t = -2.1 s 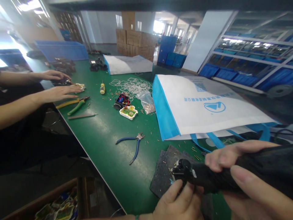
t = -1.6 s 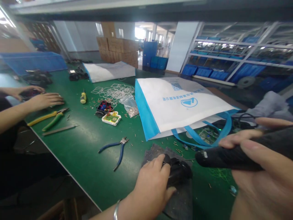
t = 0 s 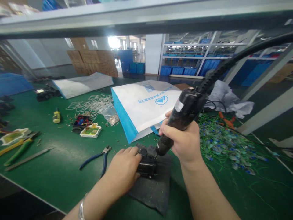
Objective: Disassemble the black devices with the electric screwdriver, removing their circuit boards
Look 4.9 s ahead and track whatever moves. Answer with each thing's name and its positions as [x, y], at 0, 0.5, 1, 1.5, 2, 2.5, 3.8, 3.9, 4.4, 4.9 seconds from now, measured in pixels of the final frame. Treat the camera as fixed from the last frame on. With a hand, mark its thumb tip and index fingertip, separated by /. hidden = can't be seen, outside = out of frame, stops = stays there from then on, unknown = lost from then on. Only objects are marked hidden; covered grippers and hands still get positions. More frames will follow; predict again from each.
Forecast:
black electric screwdriver: hidden [241, 142] [219, 134] stops
black device body: [146, 164] [139, 142] [143, 141] [146, 145] [146, 144] [142, 144] [139, 141] [139, 142] [139, 141] [135, 139]
white cover with circuit board: hidden [149, 146] [153, 143] [155, 147] [155, 148] [155, 149] [156, 150] [156, 150] [151, 150] [154, 149]
left hand: [137, 171]/[141, 163] [146, 146]/[142, 142] [151, 145]/[148, 139] [152, 153]/[149, 142] [151, 153]/[148, 141] [146, 153]/[147, 140] [147, 145]/[143, 136] [147, 145]/[143, 136] [146, 149]/[146, 138] [142, 147]/[146, 136]
right hand: [163, 126]/[165, 117] [225, 124]/[245, 130] [174, 134]/[174, 124] [152, 147]/[155, 133] [152, 148]/[154, 132] [153, 153]/[153, 137] [204, 127]/[205, 120] [188, 130]/[187, 125] [152, 150]/[151, 153] [157, 138]/[158, 145]

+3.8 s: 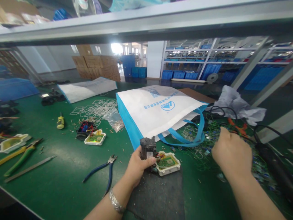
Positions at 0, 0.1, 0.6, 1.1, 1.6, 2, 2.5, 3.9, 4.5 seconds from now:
black device body: [148, 153] [148, 153] [148, 153] [145, 150] [144, 149] [142, 149] [140, 150] [149, 149] [147, 152]
white cover with circuit board: [168, 164] [168, 164] [161, 162] [165, 162] [163, 162] [160, 160] [166, 164] [169, 168] [170, 159]
thin white gasket loop: hidden hidden hidden hidden [164, 163] [175, 166] [169, 173] [169, 177] [160, 171]
left hand: [158, 158]/[152, 146] [158, 158]/[152, 146] [158, 163]/[155, 149] [153, 161]/[155, 147] [150, 158]/[150, 145] [146, 160]/[149, 142] [137, 157]/[147, 144] [158, 163]/[162, 168] [150, 171]/[152, 174]
right hand: [219, 138]/[219, 129] [201, 141]/[199, 135] [162, 162]/[161, 165] [168, 150]/[169, 156] [171, 164]/[169, 168] [181, 164]/[176, 167] [169, 176]/[162, 150] [177, 169]/[175, 170] [175, 154]/[171, 153]

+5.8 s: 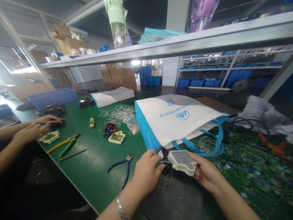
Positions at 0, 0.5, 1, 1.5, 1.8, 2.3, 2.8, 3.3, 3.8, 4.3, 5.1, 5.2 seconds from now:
white cover with circuit board: [183, 162] [183, 162] [179, 163] [179, 162] [179, 163] [178, 164] [178, 168] [177, 169] [177, 172] [169, 172] [175, 173] [177, 173]
thin white gasket loop: [168, 176] [165, 175] [163, 175] [163, 173] hidden hidden hidden hidden [157, 169] [160, 167] [165, 166] [168, 163]
small blue seal with wire: hidden hidden [163, 154] [164, 156] [164, 157] [163, 159] [163, 158] [163, 157] [163, 155] [166, 157] [172, 160] [175, 158]
left hand: [162, 165]/[164, 160] [171, 164]/[170, 160] [165, 155]/[168, 155] [164, 159]/[167, 156] [168, 158]/[165, 158] [164, 163]/[164, 161] [163, 161]/[164, 161] [163, 162]/[163, 164] [163, 158]/[161, 156] [161, 175]/[162, 178] [167, 177]/[167, 154] [171, 175]/[171, 153]
right hand: [188, 152]/[187, 156] [188, 153]/[183, 152] [182, 157]/[180, 151] [184, 157]/[180, 152] [183, 157]/[179, 152] [182, 157]/[179, 152] [179, 162]/[177, 155] [179, 162]/[177, 155] [178, 164]/[176, 156] [170, 172]/[162, 162] [172, 161]/[169, 159] [174, 158]/[172, 155]

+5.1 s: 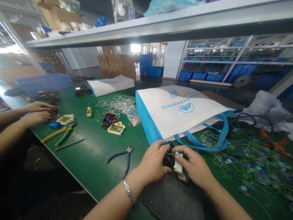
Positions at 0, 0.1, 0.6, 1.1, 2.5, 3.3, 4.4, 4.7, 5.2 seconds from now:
black device body: [168, 156] [171, 157] [173, 156] [171, 155] [180, 162] [172, 156] [176, 152] [191, 149] [191, 148]
white cover with circuit board: [180, 167] [181, 167] [180, 164] [190, 155] [196, 169] [193, 162] [199, 148] [213, 144] [213, 145]
dark grey work mat: [174, 196] [174, 196] [174, 196] [174, 196] [174, 196] [174, 196] [163, 189] [143, 154] [133, 119]
thin white gasket loop: [168, 159] [171, 156] [173, 155] [169, 156] hidden [162, 162] [128, 134] [128, 134] hidden
small blue seal with wire: [177, 154] [180, 152] [182, 149] [213, 140] hidden hidden hidden hidden hidden
left hand: [170, 170]/[171, 148] [174, 168]/[175, 146] [173, 159]/[176, 145] [164, 160]/[171, 145] [187, 175]/[183, 143] [166, 149]/[164, 151] [163, 219]/[177, 208] [137, 168]/[151, 162] [132, 113]/[132, 112]
right hand: [177, 155]/[173, 152] [179, 152]/[176, 149] [179, 150]/[179, 147] [211, 137]/[215, 137] [247, 149]/[259, 134] [197, 167]/[190, 153] [207, 148]/[206, 139] [220, 145]/[220, 136] [221, 145]/[221, 135]

